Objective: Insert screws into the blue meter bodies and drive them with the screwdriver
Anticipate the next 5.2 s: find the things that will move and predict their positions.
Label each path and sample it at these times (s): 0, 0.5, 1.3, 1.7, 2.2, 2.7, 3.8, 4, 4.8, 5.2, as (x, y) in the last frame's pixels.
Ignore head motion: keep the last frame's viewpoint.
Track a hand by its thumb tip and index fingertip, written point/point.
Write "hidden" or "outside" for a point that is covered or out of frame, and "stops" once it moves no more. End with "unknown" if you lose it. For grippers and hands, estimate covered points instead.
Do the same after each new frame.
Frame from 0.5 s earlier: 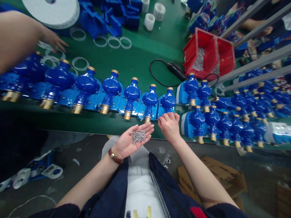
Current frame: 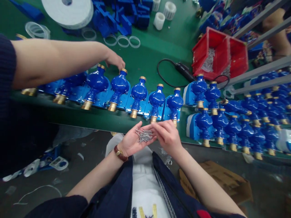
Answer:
bunch of silver screws: (145, 136) (141, 138) (134, 132) (130, 132) (123, 131) (118, 134) (116, 129) (113, 129) (112, 130) (111, 132)
left hand: (143, 123)/(157, 124) (142, 124)/(152, 125) (134, 123)/(143, 121) (130, 123)/(140, 121) (126, 122)/(137, 123) (127, 125)/(127, 126) (121, 119)/(126, 121) (120, 120)/(131, 120) (114, 120)/(125, 119) (114, 121)/(125, 121)
right hand: (155, 129)/(150, 124) (145, 136)/(140, 132) (148, 113)/(149, 117) (147, 115)/(147, 119) (146, 116)/(146, 119) (120, 128)/(119, 129) (123, 123)/(124, 122) (109, 127)/(112, 127) (131, 111)/(131, 110) (144, 124)/(147, 113)

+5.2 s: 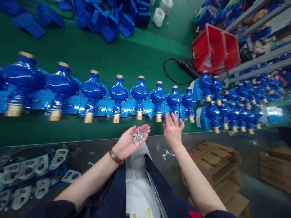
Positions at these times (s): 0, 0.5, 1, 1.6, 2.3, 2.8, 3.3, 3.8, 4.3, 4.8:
bunch of silver screws: (138, 137) (138, 137) (137, 138) (133, 138) (126, 138) (122, 135) (123, 140) (123, 140) (110, 139) (87, 146)
left hand: (138, 126)/(147, 124) (140, 127)/(148, 125) (140, 127)/(146, 123) (136, 128)/(143, 124) (130, 130)/(136, 122) (125, 125)/(128, 122) (125, 128)/(125, 129) (125, 128)/(124, 128) (114, 127)/(119, 129) (98, 131)/(100, 134)
right hand: (164, 123)/(165, 113) (166, 116)/(164, 111) (142, 134)/(142, 131) (151, 113)/(150, 114) (132, 133)/(131, 132) (133, 119)/(133, 120) (131, 111)/(135, 113) (126, 136)/(124, 134) (132, 116)/(132, 116) (87, 144)/(87, 140)

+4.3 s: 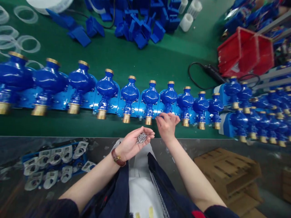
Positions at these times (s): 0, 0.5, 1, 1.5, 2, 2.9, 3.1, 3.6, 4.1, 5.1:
bunch of silver screws: (142, 138) (124, 143) (123, 140) (124, 139) (126, 139) (127, 139) (126, 139) (121, 140) (111, 138) (93, 136)
left hand: (144, 128)/(151, 130) (131, 130)/(136, 133) (124, 126)/(137, 129) (121, 124)/(138, 127) (126, 124)/(139, 121) (126, 129)/(135, 124) (124, 129)/(133, 124) (120, 130)/(130, 125) (113, 126)/(127, 126) (97, 125)/(111, 125)
right hand: (157, 118)/(157, 118) (126, 142)/(125, 138) (143, 115)/(144, 117) (143, 116)/(143, 118) (123, 143)/(122, 137) (139, 116)/(140, 115) (140, 117)/(140, 116) (139, 115)/(141, 117) (140, 117)/(140, 117) (124, 114)/(124, 115)

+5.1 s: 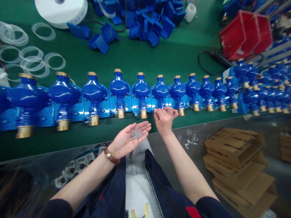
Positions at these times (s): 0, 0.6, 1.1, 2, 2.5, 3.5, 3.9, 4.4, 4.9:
bunch of silver screws: (136, 134) (134, 133) (133, 132) (130, 131) (126, 134) (123, 134) (121, 135) (120, 140) (121, 137)
left hand: (137, 124)/(147, 122) (131, 119)/(147, 118) (132, 120)/(144, 117) (128, 120)/(140, 117) (125, 120)/(139, 117) (122, 123)/(133, 120) (118, 124)/(130, 120) (121, 124)/(132, 121) (122, 124)/(128, 122)
right hand: (155, 110)/(154, 111) (154, 122)/(152, 114) (142, 128)/(141, 128) (154, 110)/(156, 112) (129, 135)/(125, 133) (139, 111)/(141, 114) (138, 110)/(139, 110) (118, 140)/(115, 139) (123, 135)/(120, 136)

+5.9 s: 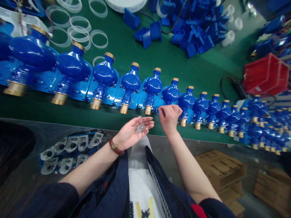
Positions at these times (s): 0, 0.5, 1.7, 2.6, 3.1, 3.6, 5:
bunch of silver screws: (140, 128) (137, 128) (136, 135) (115, 128) (113, 128) (110, 129) hidden
left hand: (142, 118)/(151, 118) (136, 114)/(150, 114) (135, 119)/(141, 123) (117, 115)/(130, 113) (117, 115)/(131, 118) (113, 112)/(127, 121) (105, 126)/(117, 118)
right hand: (160, 109)/(159, 110) (159, 109)/(158, 111) (136, 129)/(136, 131) (126, 123)/(123, 117) (126, 121)/(123, 121) (139, 113)/(138, 110) (103, 126)/(95, 125)

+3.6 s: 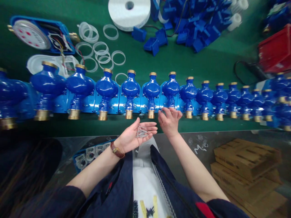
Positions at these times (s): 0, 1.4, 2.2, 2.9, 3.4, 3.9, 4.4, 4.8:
bunch of silver screws: (142, 133) hidden hidden (121, 133) (117, 132) (115, 136) (112, 139) (113, 136)
left hand: (140, 118)/(155, 124) (139, 131)/(144, 122) (137, 128)/(144, 123) (124, 127)/(125, 127) (121, 124)/(122, 124) (116, 120)/(119, 121) (117, 129)/(122, 127) (117, 128)/(118, 129)
right hand: (161, 115)/(158, 113) (136, 132)/(130, 131) (137, 131)/(137, 134) (144, 115)/(144, 114) (133, 123)/(131, 115) (123, 116)/(124, 119) (122, 116)/(123, 119) (115, 135)/(114, 134)

